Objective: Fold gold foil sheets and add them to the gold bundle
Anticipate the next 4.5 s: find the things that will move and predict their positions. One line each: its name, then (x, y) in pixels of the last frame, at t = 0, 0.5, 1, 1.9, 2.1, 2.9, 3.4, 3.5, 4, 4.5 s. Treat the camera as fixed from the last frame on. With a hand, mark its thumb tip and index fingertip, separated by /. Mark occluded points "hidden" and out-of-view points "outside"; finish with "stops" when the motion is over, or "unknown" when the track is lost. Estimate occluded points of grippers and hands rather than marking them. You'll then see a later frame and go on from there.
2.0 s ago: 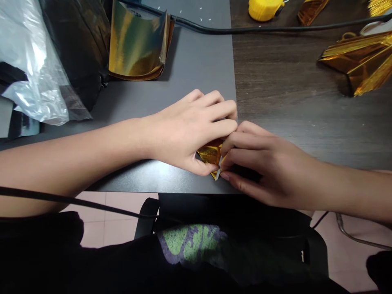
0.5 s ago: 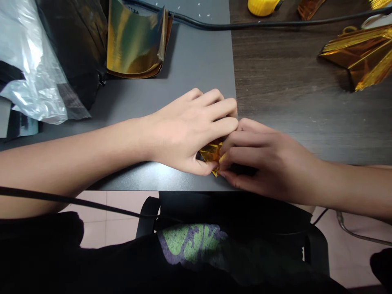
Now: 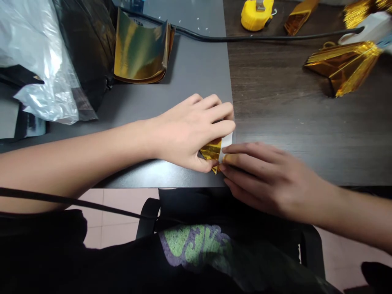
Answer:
folded gold foil sheet: (216, 150) (217, 149) (216, 149) (216, 148) (217, 148) (223, 140) (221, 144) (221, 146) (228, 157) (230, 167)
left hand: (214, 161)/(220, 139) (215, 159)/(218, 139) (213, 159)/(219, 138) (213, 160)/(215, 137) (214, 162)/(215, 138) (204, 174)/(216, 160) (204, 185)/(214, 168) (203, 185)/(213, 168) (202, 194)/(209, 177) (202, 193)/(210, 183)
right hand: (227, 179)/(222, 179) (225, 189)/(220, 168) (223, 191)/(213, 172) (214, 186)/(214, 170) (215, 187)/(214, 170) (214, 196)/(211, 170) (244, 141)/(227, 116) (243, 143)/(226, 121) (262, 165)/(244, 157) (263, 192)/(245, 182)

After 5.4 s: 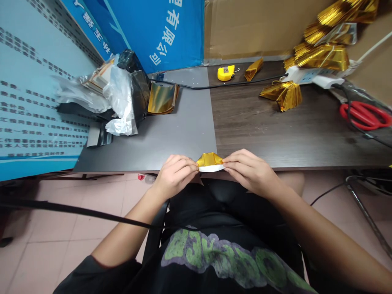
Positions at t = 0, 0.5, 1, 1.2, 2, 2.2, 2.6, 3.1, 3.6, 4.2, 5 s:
left hand: (196, 172)/(197, 170) (196, 168)/(195, 167) (196, 168)/(194, 168) (200, 169)/(195, 168) (198, 163)/(193, 169) (198, 162)/(193, 167) (198, 161)/(193, 167) (198, 162)/(191, 169) (199, 162)/(192, 170) (198, 162)/(192, 170) (197, 161)/(191, 149)
right hand: (228, 169)/(222, 169) (225, 165)/(224, 166) (224, 162)/(225, 164) (225, 163)/(225, 164) (225, 161)/(225, 163) (224, 160)/(226, 163) (225, 158)/(227, 163) (225, 159)/(225, 162) (224, 157)/(230, 164) (226, 156)/(230, 161) (223, 159)/(221, 153)

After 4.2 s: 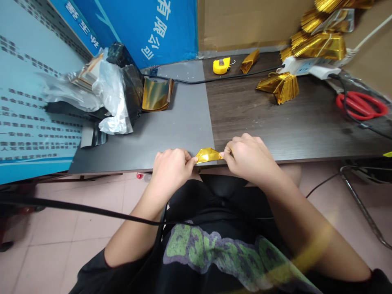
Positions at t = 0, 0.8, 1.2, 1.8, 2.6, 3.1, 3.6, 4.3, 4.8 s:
folded gold foil sheet: (208, 155) (207, 155) (202, 156) (200, 161) (214, 82) (210, 90) (209, 90) (205, 95) (200, 98)
left hand: (195, 158)/(190, 167) (195, 158)/(188, 146) (192, 159)/(187, 144) (190, 169)/(197, 162) (202, 67)/(197, 87) (200, 76)/(195, 93) (200, 74)/(194, 91) (215, 94)/(204, 98) (201, 98)/(197, 102)
right hand: (224, 152)/(227, 156) (221, 154)/(218, 148) (203, 173)/(199, 153) (207, 167)/(200, 155) (212, 82)/(215, 86) (215, 90)/(216, 92) (214, 86)/(219, 94) (212, 97)/(210, 89) (262, 79)/(279, 54)

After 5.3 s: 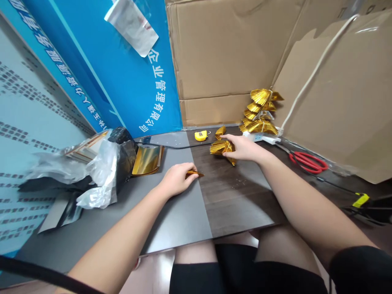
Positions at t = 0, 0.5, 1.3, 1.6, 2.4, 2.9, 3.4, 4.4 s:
fan-shaped bundle of folded gold foil: (224, 149) (205, 165) (204, 166) stops
left hand: (197, 175)/(196, 176) (197, 173)/(196, 174) (197, 170)/(193, 172) (197, 170)/(193, 172) (197, 172)/(196, 172) (199, 174)/(197, 167) (197, 171)/(197, 172) (198, 169)/(196, 171)
right hand: (224, 153)/(220, 137) (208, 173)/(198, 153) (205, 171)/(198, 155) (205, 170)/(197, 154) (205, 172)/(196, 156) stops

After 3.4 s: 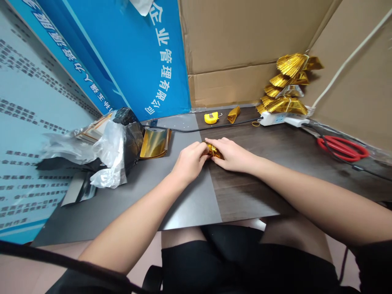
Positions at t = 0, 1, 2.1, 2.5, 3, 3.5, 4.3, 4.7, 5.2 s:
fan-shaped bundle of folded gold foil: (213, 151) (212, 152) (214, 167) (209, 166) (206, 165) stops
left hand: (206, 156)/(206, 156) (207, 153)/(205, 155) (210, 160)/(209, 161) (199, 153)/(204, 157) (198, 151)/(201, 156) stops
right hand: (213, 156)/(204, 140) (212, 156)/(203, 140) (217, 165)/(201, 140) (215, 162)/(219, 159) (211, 163)/(209, 159) (210, 155)/(209, 154) (212, 153)/(213, 154) (216, 154)/(216, 155) (213, 156)/(214, 155)

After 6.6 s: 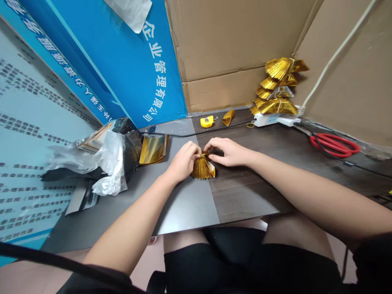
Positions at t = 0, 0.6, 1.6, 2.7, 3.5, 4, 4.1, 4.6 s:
left hand: (194, 155)/(198, 158) (194, 155)/(197, 159) (191, 144)/(195, 148) (194, 153)/(196, 161) (185, 147)/(188, 157) stops
right hand: (209, 158)/(205, 154) (201, 167)/(196, 156) (194, 169)/(193, 146) (192, 170)/(191, 158) (189, 171)/(188, 156) (195, 160)/(188, 156) (205, 155)/(192, 157) (210, 169)/(202, 158)

